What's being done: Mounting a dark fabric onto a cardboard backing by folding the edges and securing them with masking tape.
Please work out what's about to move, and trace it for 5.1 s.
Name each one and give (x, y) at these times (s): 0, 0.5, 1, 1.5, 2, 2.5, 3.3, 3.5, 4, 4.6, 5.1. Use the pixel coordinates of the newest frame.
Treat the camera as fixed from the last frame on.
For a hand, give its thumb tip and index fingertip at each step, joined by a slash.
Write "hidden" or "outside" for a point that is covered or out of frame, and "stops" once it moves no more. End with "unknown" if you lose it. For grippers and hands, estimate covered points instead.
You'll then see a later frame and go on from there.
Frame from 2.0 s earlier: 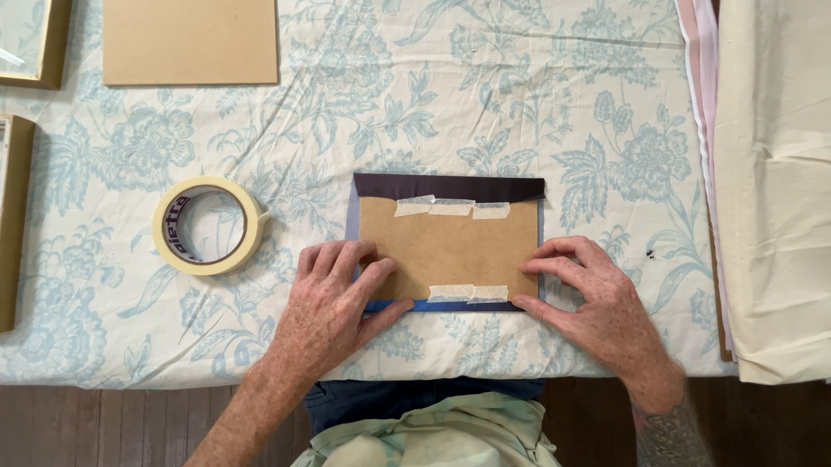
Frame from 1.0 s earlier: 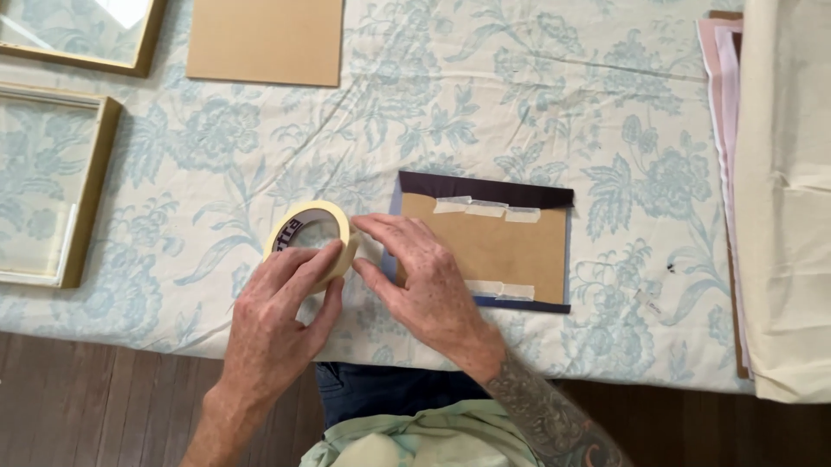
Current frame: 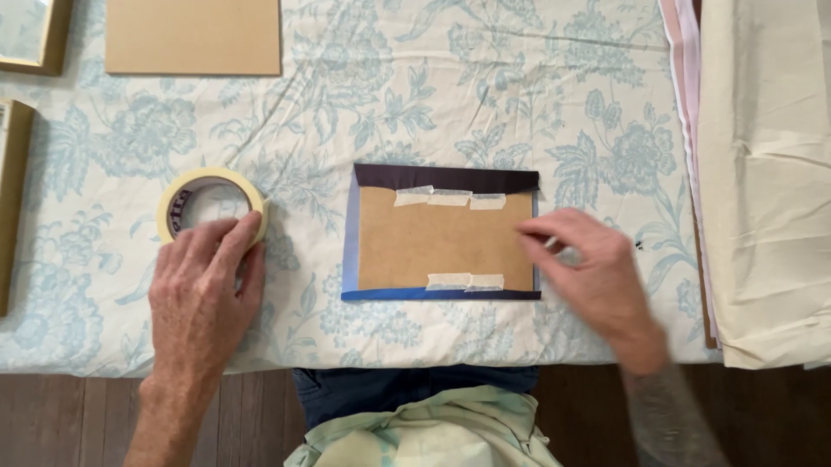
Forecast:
left hand: (261, 248)/(254, 213) (378, 251)/(377, 231) (426, 281)/(415, 282) (443, 286)/(439, 272) (441, 287)/(437, 272) (447, 277)/(438, 279) (461, 274)/(474, 272) (465, 275)/(473, 276) (480, 275)/(472, 279) (444, 290)/(445, 267) (417, 280)/(424, 273)
right hand: (525, 242)/(519, 229) (517, 247)/(514, 230) (502, 275)/(497, 265) (479, 284)/(473, 262) (481, 277)/(474, 258) (479, 282)/(488, 275) (504, 281)/(499, 264) (500, 276)/(497, 265) (495, 280)/(503, 275) (481, 284)/(475, 264) (469, 275)/(471, 267)

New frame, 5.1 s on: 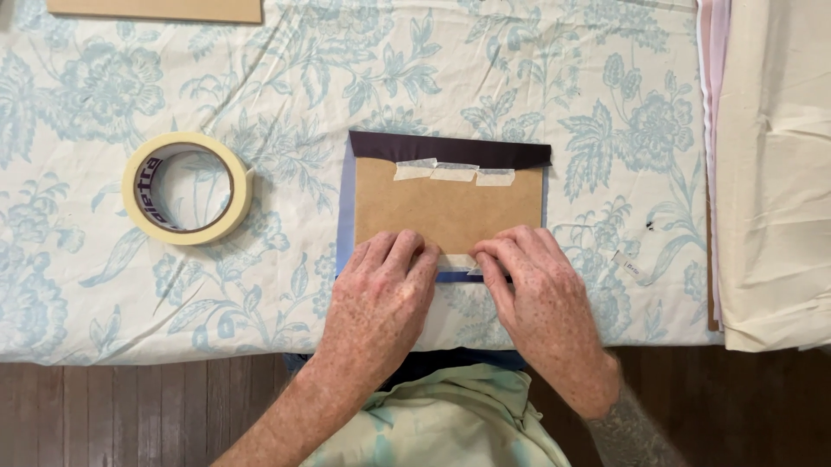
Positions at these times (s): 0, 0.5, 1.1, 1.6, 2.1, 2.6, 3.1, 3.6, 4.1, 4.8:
left hand: (420, 262)/(428, 255) (425, 260)/(427, 259) (420, 261)/(426, 259) (421, 267)/(428, 260) (421, 268)/(431, 261) (419, 267)/(432, 257) (424, 264)/(439, 260) (435, 251)/(439, 258) (421, 265)/(435, 260) (434, 232)/(445, 233)
right hand: (476, 257)/(478, 249) (477, 260)/(476, 256) (466, 265)/(476, 258) (477, 262)/(482, 263) (463, 264)/(468, 258) (463, 268)/(470, 263) (474, 266)/(474, 258) (460, 269)/(462, 258) (461, 269)/(462, 263) (526, 197)/(527, 178)

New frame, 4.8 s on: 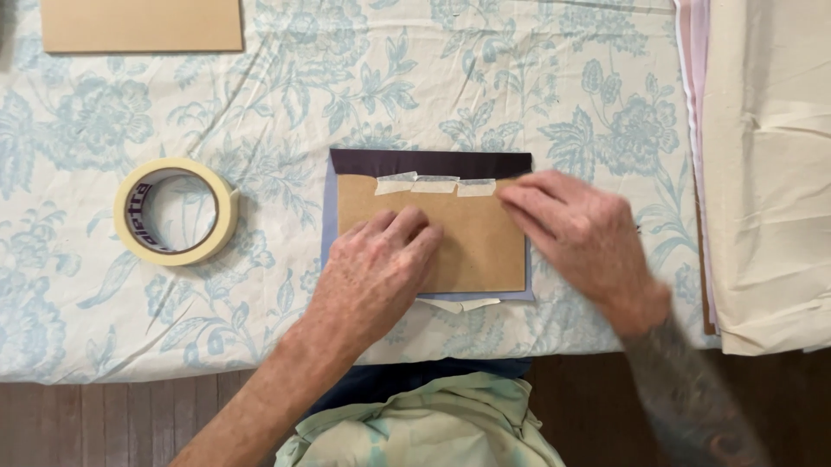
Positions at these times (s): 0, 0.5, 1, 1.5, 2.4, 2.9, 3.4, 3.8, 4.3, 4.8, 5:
left hand: (415, 243)/(426, 244) (423, 240)/(436, 220) (423, 240)/(436, 222) (422, 238)/(435, 227) (433, 246)/(441, 232) (431, 246)/(440, 234) (432, 246)/(439, 236) (412, 253)/(429, 231) (402, 252)/(415, 238) stops
right hand: (506, 205)/(505, 186) (505, 190)/(491, 188) (500, 190)/(494, 188) (509, 184)/(491, 172) (475, 188)/(479, 183) (479, 176)/(484, 180) (486, 173)/(489, 178) (467, 196)/(467, 172) (452, 185)/(438, 183) (453, 181)/(439, 184) (447, 189)/(441, 184)

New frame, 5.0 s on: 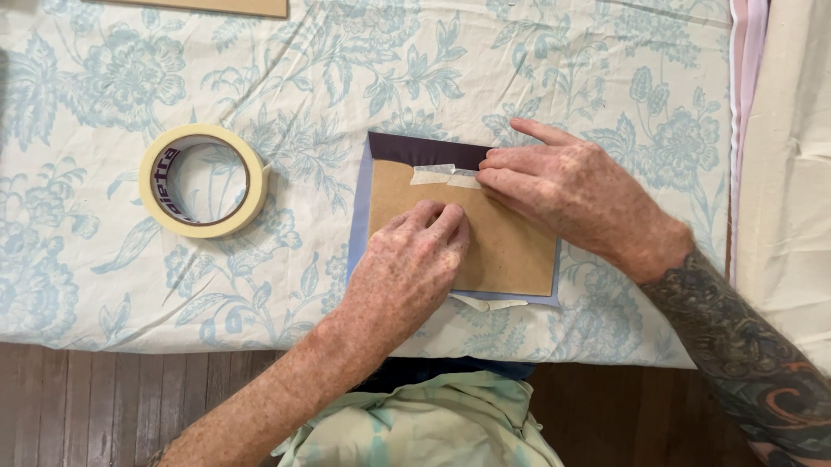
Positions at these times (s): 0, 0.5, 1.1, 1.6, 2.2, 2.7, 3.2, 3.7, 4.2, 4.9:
left hand: (436, 244)/(450, 229) (434, 245)/(448, 234) (435, 243)/(450, 232) (436, 242)/(448, 237) (435, 242)/(453, 225) (436, 246)/(451, 226) (402, 239)/(407, 210) (375, 206)/(382, 214) (389, 191)/(386, 202) (397, 177)/(414, 169)
right hand: (491, 184)/(485, 178) (499, 177)/(492, 182) (488, 178)/(488, 175) (483, 175)/(487, 174) (476, 203)/(477, 157) (474, 170)/(478, 170) (432, 191)/(428, 171) (407, 173)/(431, 180) (408, 178)/(423, 176) (508, 228)/(508, 213)

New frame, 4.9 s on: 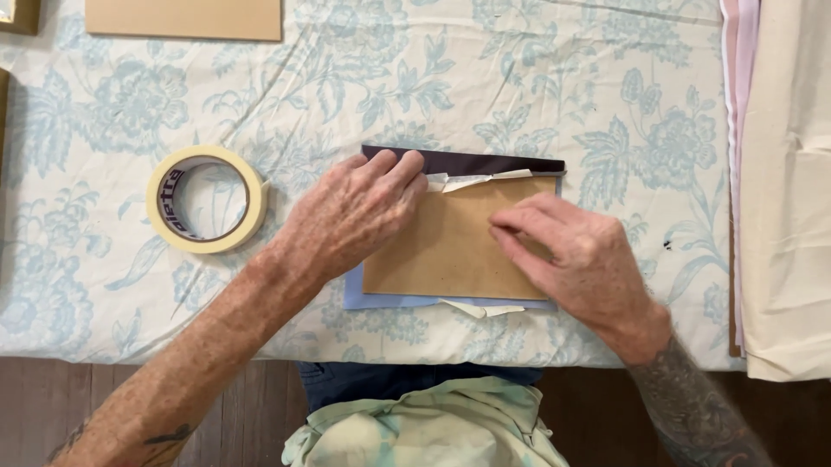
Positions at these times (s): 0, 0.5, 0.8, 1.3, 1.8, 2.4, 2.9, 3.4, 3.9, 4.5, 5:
left hand: (388, 189)/(404, 180) (396, 160)/(403, 185) (407, 182)/(415, 189) (413, 164)/(414, 178) (427, 146)/(421, 143) (384, 288)/(370, 218) (381, 293)/(370, 223) (381, 290)/(370, 224) (382, 289)/(372, 228) stops
right hand: (496, 235)/(495, 221) (483, 246)/(489, 239) (484, 248)/(490, 241) (483, 253)/(492, 245) (489, 255)/(495, 242) (545, 298)/(551, 230) stops

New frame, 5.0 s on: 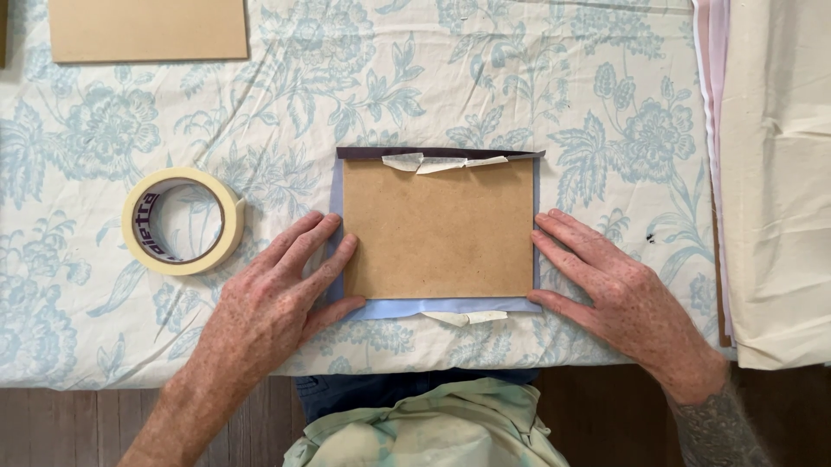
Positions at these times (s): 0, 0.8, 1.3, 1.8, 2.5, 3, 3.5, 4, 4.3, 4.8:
left hand: (364, 299)/(352, 239) (364, 297)/(352, 239) (398, 337)/(394, 291) (401, 298)/(393, 292) (395, 282)/(384, 291) (390, 165)/(408, 146) (390, 170)/(392, 179) (382, 269)/(386, 244) (373, 296)/(364, 242) (370, 294)/(362, 243)
right hand: (532, 294)/(532, 235) (531, 294)/(532, 235) (519, 331)/(510, 287) (507, 297)/(510, 290) (518, 218)/(522, 186) (477, 172)/(480, 167) (483, 182)/(477, 172) (481, 128)/(477, 97) (521, 192)/(523, 174) (526, 299)/(524, 247)

